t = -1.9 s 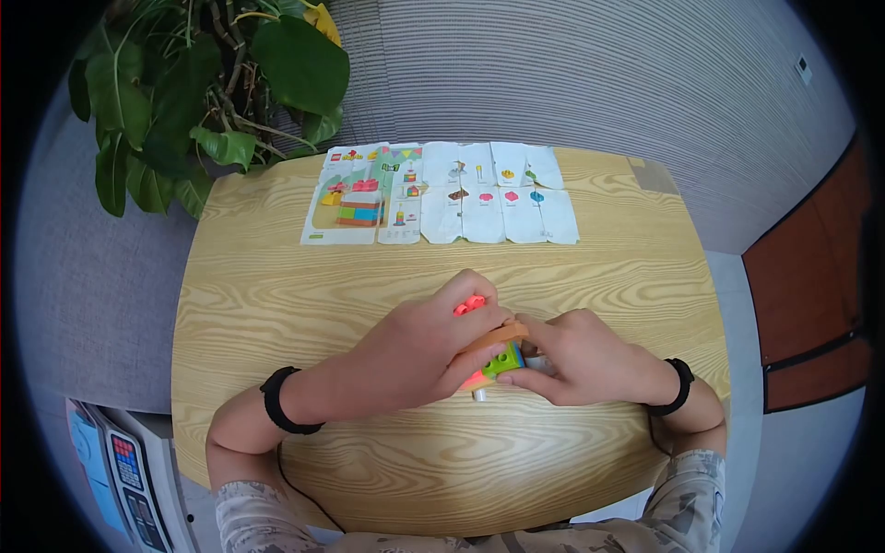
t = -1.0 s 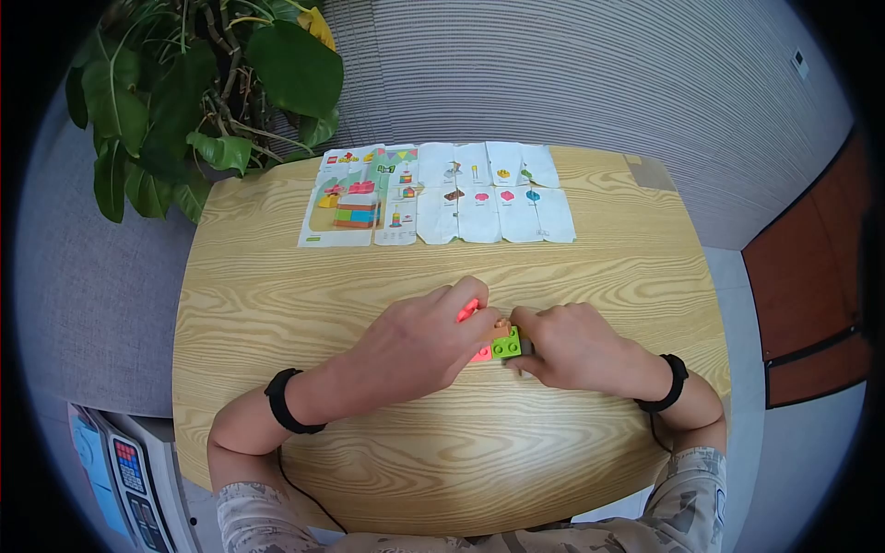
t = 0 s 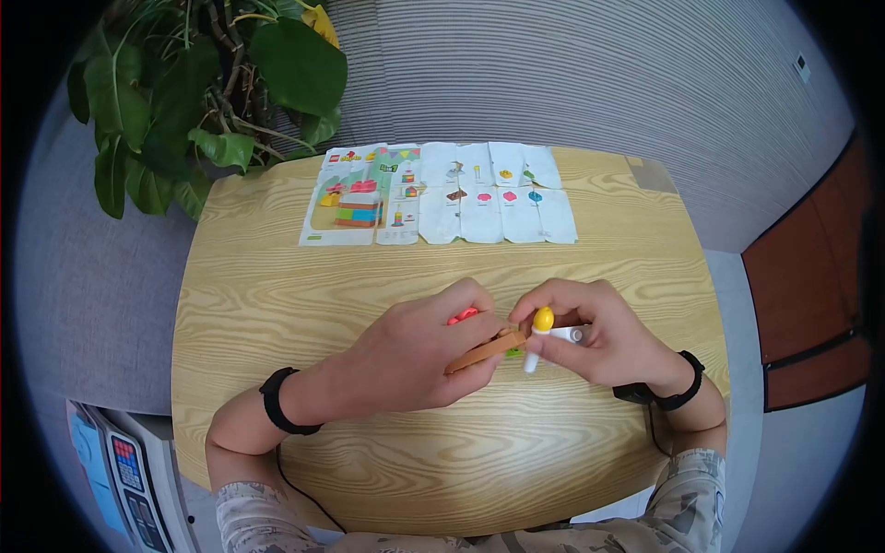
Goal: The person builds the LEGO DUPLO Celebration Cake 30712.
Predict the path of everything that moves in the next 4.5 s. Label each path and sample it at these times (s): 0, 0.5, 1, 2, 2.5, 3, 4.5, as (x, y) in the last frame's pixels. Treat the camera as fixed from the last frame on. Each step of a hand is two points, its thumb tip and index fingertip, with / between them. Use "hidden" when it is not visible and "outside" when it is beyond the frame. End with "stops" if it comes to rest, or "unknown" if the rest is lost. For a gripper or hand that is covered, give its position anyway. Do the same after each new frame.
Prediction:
orange 2x4 plate: (488, 350) (490, 349) (479, 351) (524, 380) (493, 344) (494, 342) (482, 353)
white rounded brick: (566, 336) (574, 346) (563, 366) hidden hidden hidden hidden
white candle with yellow flame: (536, 341) (554, 337) (539, 342) (553, 372) hidden hidden hidden
left hand: (483, 362)/(497, 335) (480, 359)/(499, 329) (484, 360)/(493, 332) (496, 382)/(506, 360) (475, 370)/(460, 337) (482, 367)/(474, 335) (466, 342)/(489, 321)
right hand: (529, 342)/(516, 322) (538, 334)/(525, 325) (538, 334)/(527, 335) (516, 407)/(530, 368) (513, 364)/(515, 330) (511, 363)/(526, 336) (518, 370)/(529, 331)

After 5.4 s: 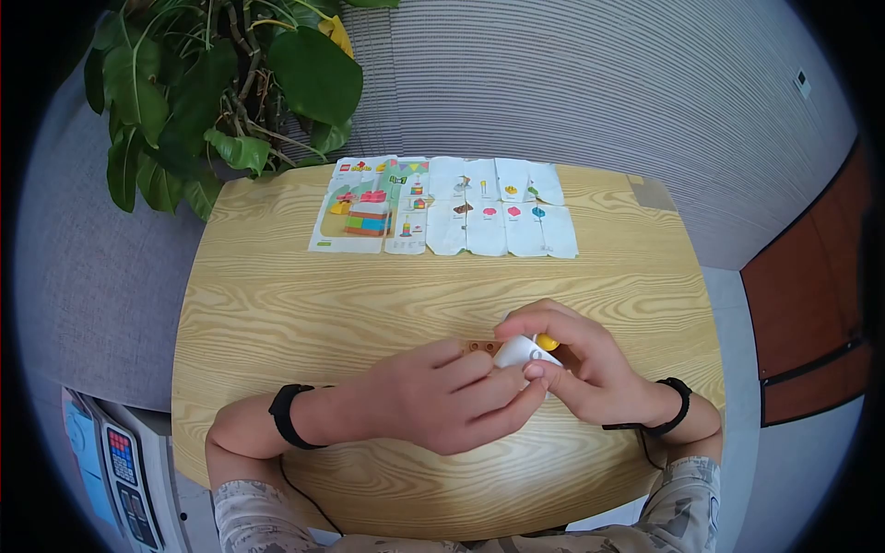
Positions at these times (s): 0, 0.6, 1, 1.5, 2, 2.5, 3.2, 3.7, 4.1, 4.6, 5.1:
white rounded brick: (523, 355) (529, 378) (502, 343) (499, 351) (499, 354) (511, 355) stops
coral flower piece: hidden (474, 369) hidden hidden hidden (497, 344) (502, 350) (501, 334) (504, 359) (511, 352) (508, 351)
white candle with yellow flame: (545, 341) (548, 343) (544, 291) (532, 301) stops
left hand: (497, 392)/(526, 383) (504, 389)/(519, 352) (496, 367)/(482, 327) (490, 377)/(471, 343) (483, 381)/(467, 350) (498, 363)/(517, 333) (499, 369)/(499, 344) (502, 365)/(519, 343) (502, 361)/(516, 342) (500, 368)/(510, 357) (499, 372)/(507, 357)
right hand: (522, 368)/(499, 332) (517, 400)/(501, 329) (516, 386)/(520, 321) (515, 375)/(519, 339) (515, 378)/(523, 347) (512, 376)/(522, 346) (507, 377)/(525, 348) (507, 377)/(522, 345) (512, 376)/(523, 349) (509, 377)/(518, 348) (509, 378)/(515, 347)

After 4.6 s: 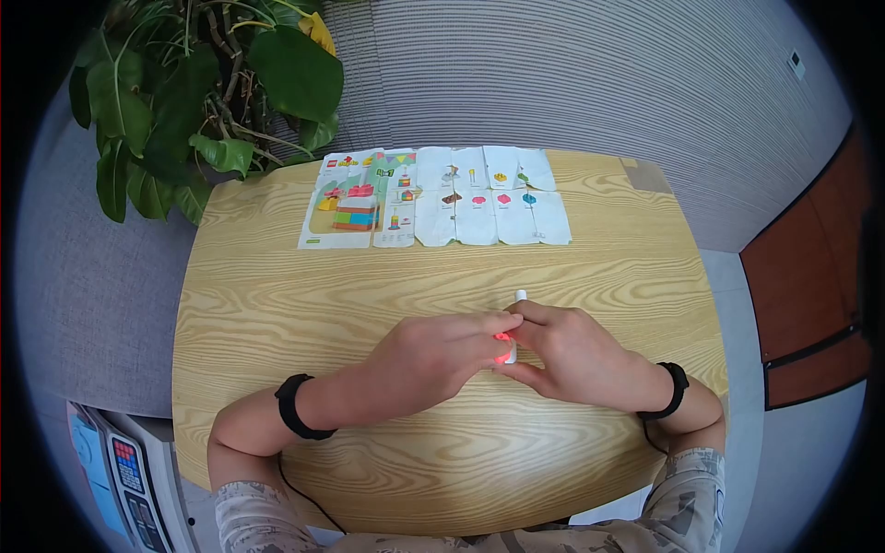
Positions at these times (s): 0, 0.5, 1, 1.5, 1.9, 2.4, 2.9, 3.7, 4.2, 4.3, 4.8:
white rounded brick: (509, 353) (509, 349) (509, 340) (509, 339) (508, 339) (509, 341) (510, 351) (469, 345) stops
coral flower piece: (502, 344) (499, 343) (496, 344) (491, 339) (488, 336) (494, 336) (499, 338) (497, 351) (488, 333) (488, 330) (490, 320)
white candle with yellow flame: (521, 297) (524, 295) (528, 291) (530, 290) (532, 290) (532, 290) (530, 290) (536, 332) (519, 327) (521, 328) (540, 310)
left hand: (491, 361)/(501, 349) (490, 365)/(497, 349) (487, 362)/(494, 349) (474, 355)/(501, 341) (468, 356)/(496, 339) (485, 361)/(502, 339) (492, 365)/(508, 337) (491, 369)/(500, 342) (497, 360)/(496, 306) (493, 359)/(494, 303) (487, 355)/(488, 293)
right hand: (502, 369)/(510, 340) (501, 370)/(507, 338) (502, 364)/(516, 334) (504, 365)/(521, 335) (504, 365)/(522, 334) (504, 364)/(523, 335) (504, 364)/(517, 334) (516, 354)/(514, 317) (503, 349)/(501, 316) (503, 348)/(503, 316) (518, 326)/(520, 299)

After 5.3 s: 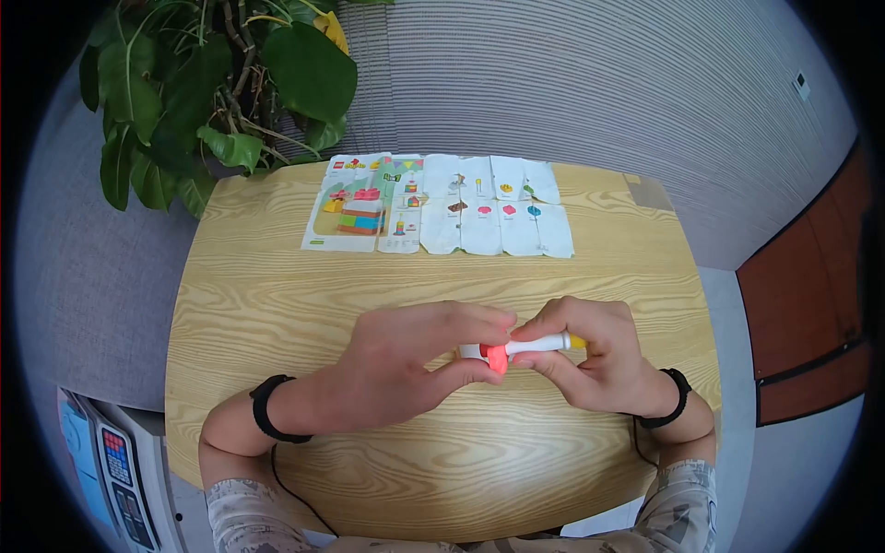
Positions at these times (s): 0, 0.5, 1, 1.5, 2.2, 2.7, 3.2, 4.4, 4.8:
white rounded brick: (473, 351) (473, 351) (473, 351) (480, 347) (489, 342) (496, 354) (484, 341) hidden (492, 347)
coral flower piece: (495, 358) (503, 346) (510, 369) (500, 346) (512, 334) (510, 339) (507, 343) (506, 351) (517, 340)
white candle with yellow flame: (545, 344) (556, 340) (562, 364) (541, 336) (544, 329) (541, 332) (518, 336) (516, 347) (528, 334)
left hand: (488, 375)/(505, 334) (490, 373)/(491, 318) (489, 380)/(499, 366) (488, 359)/(485, 342) (488, 362)/(488, 344) (490, 365)/(494, 346) (488, 363)/(490, 330) (489, 360)/(482, 343) (491, 366)/(492, 342)
right hand: (519, 357)/(512, 340) (519, 358)/(521, 336) (521, 382)/(528, 360) (501, 376)/(508, 321) (513, 360)/(522, 319) (512, 364)/(520, 324) (511, 357)/(514, 327) (509, 367)/(515, 338) (518, 354)/(533, 325)

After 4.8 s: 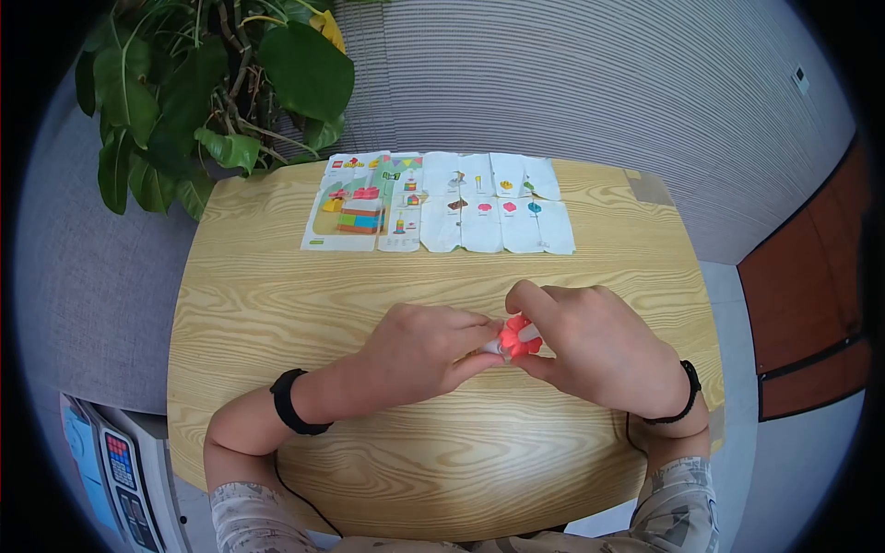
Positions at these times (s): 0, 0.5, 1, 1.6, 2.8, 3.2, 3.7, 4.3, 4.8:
coral flower piece: (519, 339) (525, 336) (534, 326) (512, 337) (507, 339) (513, 337) (522, 339) (508, 334) (511, 340)
white candle with yellow flame: (530, 332) (538, 331) (546, 319) (526, 330) (515, 333) (525, 331) (533, 329) (521, 326) (522, 333)
right hand: (520, 352)/(535, 323) (528, 353)/(544, 321) (538, 347)/(540, 305) (513, 355)/(526, 320) (508, 356)/(512, 320) (517, 359)/(516, 319) (521, 353)/(536, 318) (508, 352)/(525, 318) (511, 358)/(529, 324)

